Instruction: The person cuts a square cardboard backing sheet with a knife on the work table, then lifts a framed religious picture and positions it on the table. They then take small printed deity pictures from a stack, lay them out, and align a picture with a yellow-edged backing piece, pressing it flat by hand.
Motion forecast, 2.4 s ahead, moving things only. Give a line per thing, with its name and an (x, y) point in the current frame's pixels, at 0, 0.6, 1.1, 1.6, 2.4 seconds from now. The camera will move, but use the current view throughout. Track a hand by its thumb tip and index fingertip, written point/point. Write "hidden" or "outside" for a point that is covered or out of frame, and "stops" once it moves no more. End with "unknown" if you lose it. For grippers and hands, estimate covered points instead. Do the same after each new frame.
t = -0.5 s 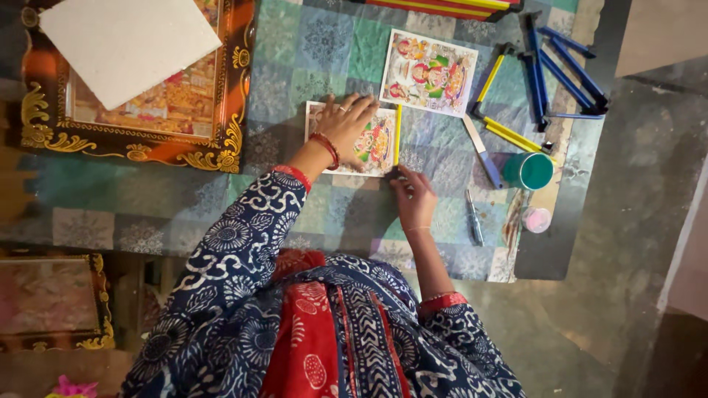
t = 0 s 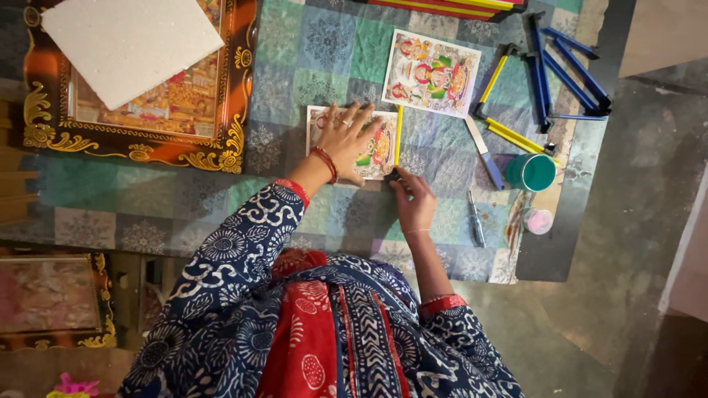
yellow frame strip with black corner piece: (398, 139) (398, 140) (396, 142) (394, 140) (448, 150)
left hand: (359, 187)/(380, 119) (366, 185)/(382, 122) (380, 192)/(398, 157) (375, 193)/(389, 150) (370, 196)/(383, 156)
right hand: (393, 184)/(398, 167) (397, 182)/(405, 164) (398, 182)/(401, 168) (395, 137)/(405, 128) (535, 91)/(553, 82)

